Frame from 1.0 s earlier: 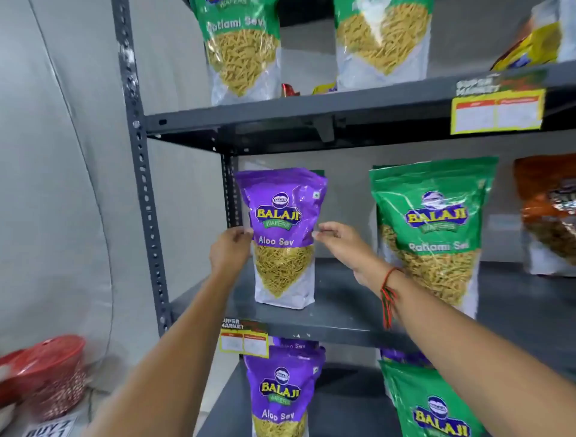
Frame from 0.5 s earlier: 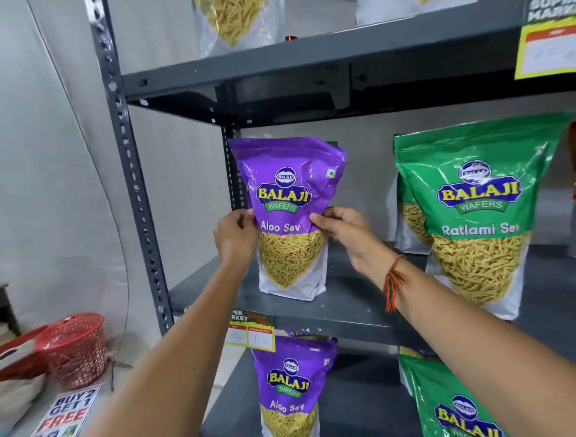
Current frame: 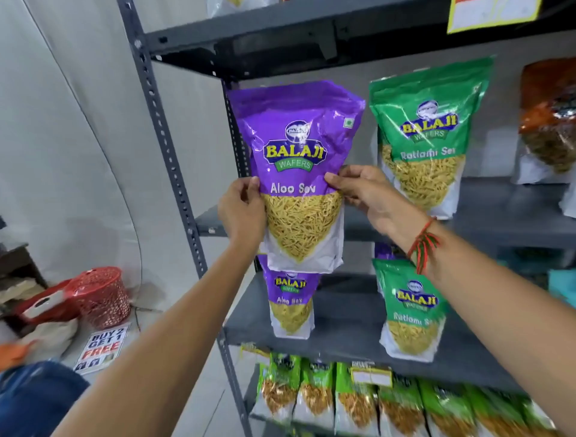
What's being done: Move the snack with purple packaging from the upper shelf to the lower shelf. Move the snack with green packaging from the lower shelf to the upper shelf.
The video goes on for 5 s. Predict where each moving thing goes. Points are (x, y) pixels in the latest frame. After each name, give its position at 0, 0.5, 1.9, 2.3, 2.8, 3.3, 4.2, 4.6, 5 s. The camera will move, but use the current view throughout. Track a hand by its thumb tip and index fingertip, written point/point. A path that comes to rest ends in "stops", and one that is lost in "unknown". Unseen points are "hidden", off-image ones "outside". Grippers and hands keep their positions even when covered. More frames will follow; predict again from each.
purple Balaji Aloo Sev snack bag: (299, 178) (339, 295) (337, 303) stops
green Balaji Ratlami Sev snack bag: (412, 309) (412, 309) (412, 309) (417, 310) (450, 326) (343, 178) (298, 159) (297, 159) (280, 157)
left hand: (251, 178)/(258, 183) (301, 287)/(304, 292) (390, 314)/(388, 318) (397, 304)/(399, 313) (418, 321)/(422, 331) (306, 177)/(308, 188) (285, 175)/(267, 167) (293, 216)/(284, 195) (276, 211)/(268, 193)
right hand: (324, 178)/(331, 179) (360, 290)/(361, 289) (450, 329)/(456, 319) (449, 317)/(449, 318) (499, 339)/(495, 340) (391, 189)/(390, 192) (325, 172)/(331, 163) (309, 215)/(312, 190) (286, 210)/(293, 186)

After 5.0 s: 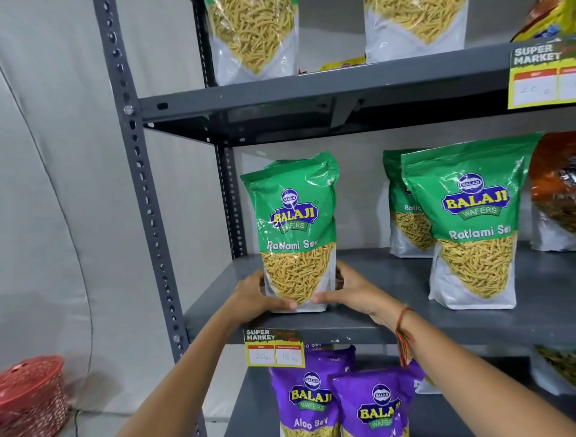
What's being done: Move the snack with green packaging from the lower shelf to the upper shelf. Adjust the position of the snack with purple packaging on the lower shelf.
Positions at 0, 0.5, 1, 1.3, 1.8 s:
purple Balaji Aloo Sev snack bag: (378, 414) (378, 414) (378, 414) (373, 424) (412, 423)
left hand: (300, 308)/(280, 277) (290, 306)/(264, 281) outside outside outside
right hand: (312, 305)/(313, 268) (339, 283)/(351, 259) outside/(416, 432) outside/(395, 431) outside

